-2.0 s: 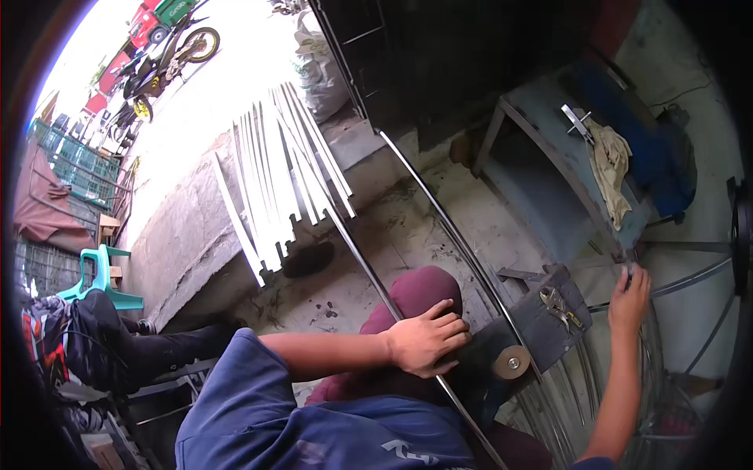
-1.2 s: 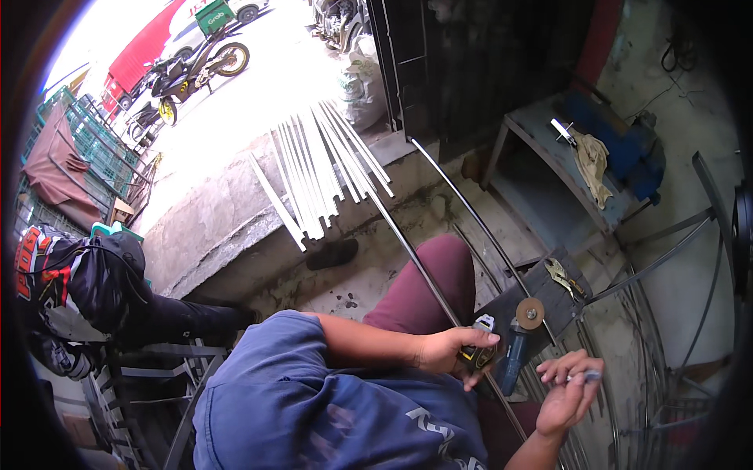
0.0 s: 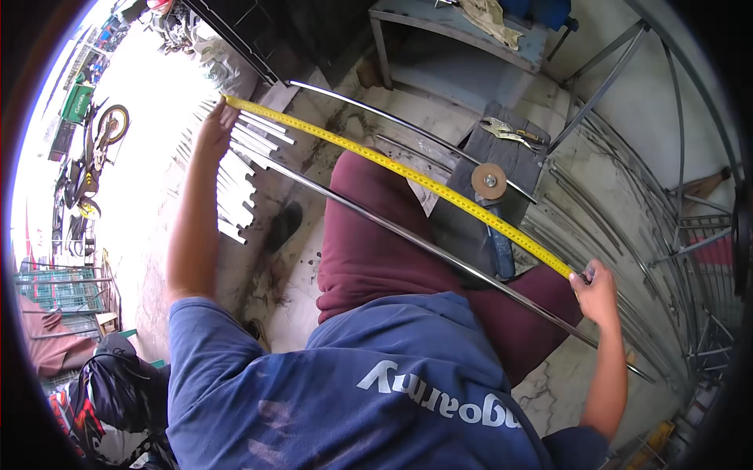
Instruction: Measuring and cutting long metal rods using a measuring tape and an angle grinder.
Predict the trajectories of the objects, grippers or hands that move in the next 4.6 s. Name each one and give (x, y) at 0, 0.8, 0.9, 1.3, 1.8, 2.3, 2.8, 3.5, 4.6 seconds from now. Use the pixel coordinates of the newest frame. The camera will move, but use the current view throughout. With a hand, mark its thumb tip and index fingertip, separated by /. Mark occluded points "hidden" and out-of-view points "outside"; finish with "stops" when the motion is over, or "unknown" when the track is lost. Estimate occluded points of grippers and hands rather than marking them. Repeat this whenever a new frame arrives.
long shiny steel rod: (412, 239) (412, 239) (412, 239) (412, 239) (412, 239) (412, 239) (412, 239) (412, 239) (488, 262)
yellow and black tape measure: (584, 277) (514, 277) (526, 280) (551, 290) (535, 284) (534, 286) (535, 286) (557, 304) (583, 323)
left hand: (221, 102)/(229, 100) (325, 151)/(329, 173) (303, 134)/(307, 154) (272, 122)/(275, 132) (261, 127)/(263, 137) (261, 127)/(263, 139) (264, 129)/(266, 140) (365, 180)/(364, 166) (417, 225)/(414, 223)
right hand: (574, 276)/(590, 278) (508, 271)/(523, 273) (519, 275)/(534, 278) (546, 285)/(559, 293) (530, 276)/(543, 287) (531, 278)/(542, 288) (532, 281)/(543, 290) (547, 304)/(559, 313) (568, 326)/(582, 328)

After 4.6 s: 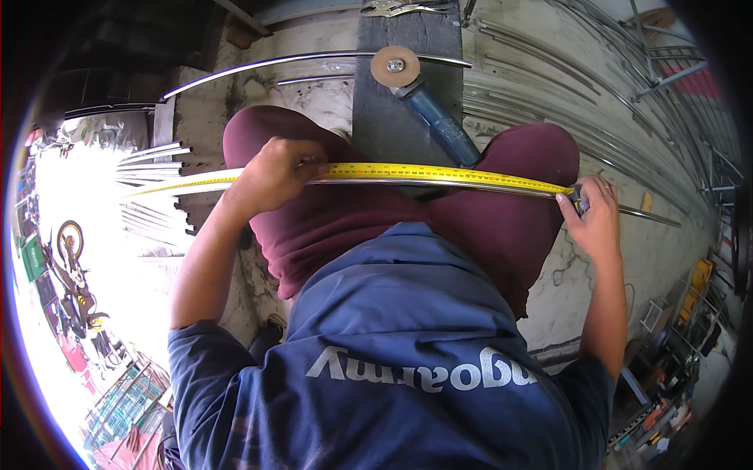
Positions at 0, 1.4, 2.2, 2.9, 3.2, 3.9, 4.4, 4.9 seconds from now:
long shiny steel rod: (394, 182) (328, 185) (339, 181) (347, 182) (348, 181) (353, 185) (380, 186) (380, 186)
yellow and black tape measure: (579, 195) (547, 211) (545, 215) (550, 216) (549, 215) (546, 216) (550, 206) (481, 56)
white marker pen: hidden hidden (368, 208) (368, 208) (367, 208) (394, 206) (569, 233) (505, 76)
left hand: (323, 165)/(321, 164) (331, 171)/(325, 168) (334, 171)/(329, 166) (334, 171)/(329, 166) (334, 172)/(329, 167) (335, 174)/(328, 170) (318, 165)/(314, 162) (368, 40)/(364, 31)
right hand: (563, 198)/(581, 195) (450, 433)/(448, 402) (363, 196)/(364, 186) (361, 192)/(374, 189) (361, 192)/(374, 189) (404, 197)/(414, 191) (552, 221)/(583, 216) (466, 75)/(517, 34)

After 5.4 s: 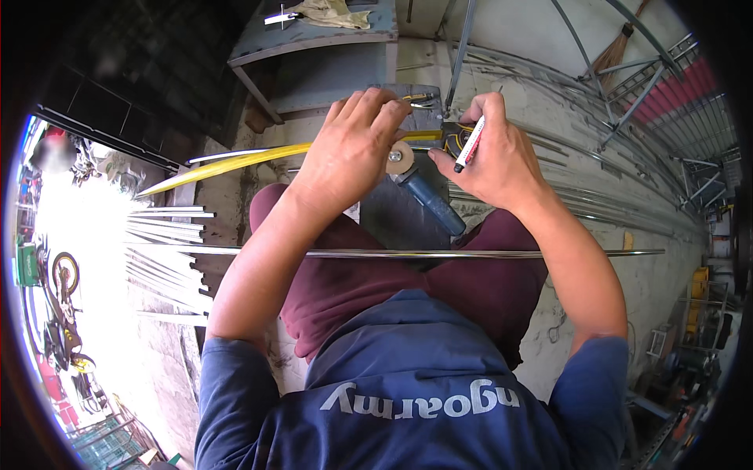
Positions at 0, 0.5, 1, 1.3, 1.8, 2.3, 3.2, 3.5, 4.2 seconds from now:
long shiny steel rod: (382, 254) (382, 254) (382, 254) (382, 254) (382, 254) (382, 254) (382, 254) (394, 253) (380, 147)
yellow and black tape measure: (459, 141) (480, 144) (486, 157) (487, 179) (481, 192) (470, 152) (387, 11) (360, 13) (360, 13)
white marker pen: (471, 143) (490, 153) (508, 136) (486, 152) (478, 161) (455, 125) (338, 21) stops
left hand: (392, 134)/(401, 110) (530, 423)/(562, 412) (416, 154)/(421, 150) (411, 156)/(412, 139) (425, 163)/(428, 153) (420, 131)/(421, 126) (336, 86)/(330, 75) (267, 217)/(246, 216) (348, 154)/(322, 147)
right hand: (440, 154)/(475, 113) (468, 162)/(499, 128) (523, 116)/(490, 132) (512, 124)/(466, 163) (492, 129)/(444, 154) (476, 112)/(442, 112) (380, 21)/(391, 30) (409, 100)/(410, 97) (569, 155)/(580, 156)

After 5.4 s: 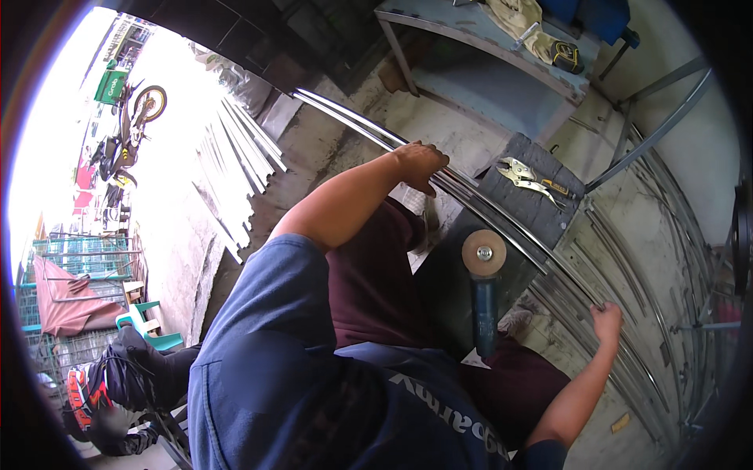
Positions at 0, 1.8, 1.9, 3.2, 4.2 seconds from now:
long shiny steel rod: (476, 194) (528, 236) (528, 236) (528, 236) (547, 246)
blue angle grinder: (484, 296) (538, 332) (562, 346) (545, 335) (547, 339)
left hand: (431, 194)/(439, 168) (454, 189)/(473, 154) (477, 213)/(502, 180) (530, 255)/(537, 236) (532, 253)/(537, 231)
right hand: (592, 308)/(599, 315) (532, 314)/(543, 297) (563, 324)/(569, 308) (566, 318)/(550, 314) (573, 317)/(552, 311)

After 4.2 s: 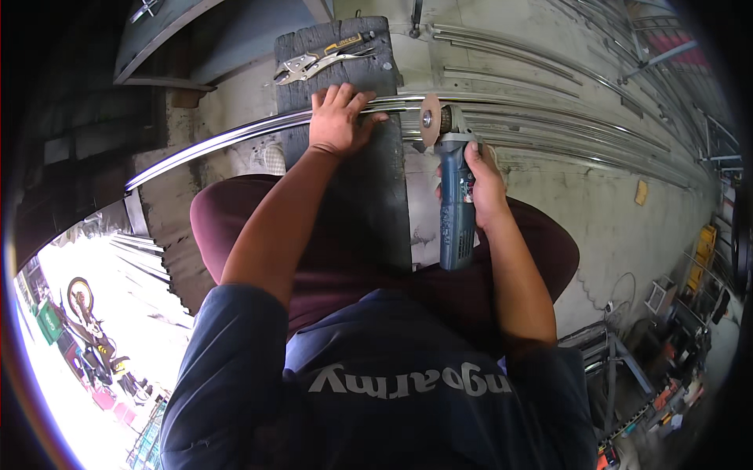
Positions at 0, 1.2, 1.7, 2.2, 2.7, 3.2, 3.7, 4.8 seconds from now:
right hand: (476, 139)/(452, 149) (425, 167)/(445, 139) (426, 165)/(444, 139) (428, 160)/(445, 134) (434, 165)/(449, 137) (430, 161)/(448, 133) stops

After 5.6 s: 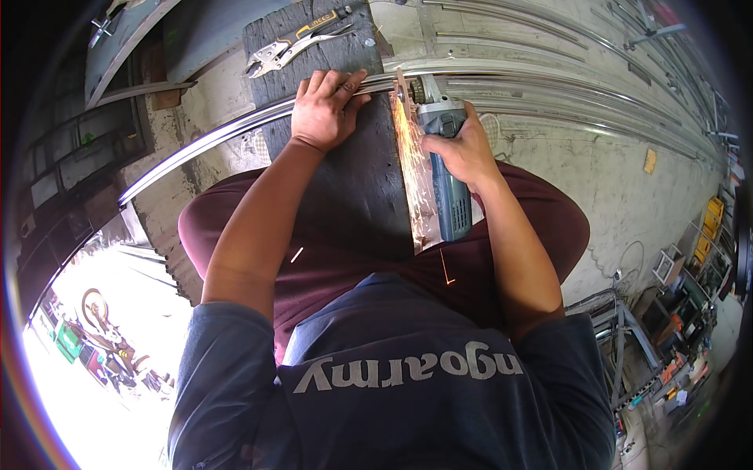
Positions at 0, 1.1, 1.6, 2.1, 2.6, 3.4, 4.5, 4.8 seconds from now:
long shiny steel rod: (374, 78) (375, 78) (376, 77) (375, 77) (373, 78) (373, 79) (267, 123) (241, 139)
blue angle grinder: (446, 159) (445, 159) (446, 158) (446, 157) (447, 160) (448, 151) (470, 159) (455, 157)
right hand: (426, 140)/(445, 108) (425, 138)/(444, 106) (426, 136)/(443, 107) (426, 134)/(444, 107) (426, 138)/(444, 110) (426, 128)/(443, 99) (453, 143)/(467, 127) (433, 145)/(455, 119)

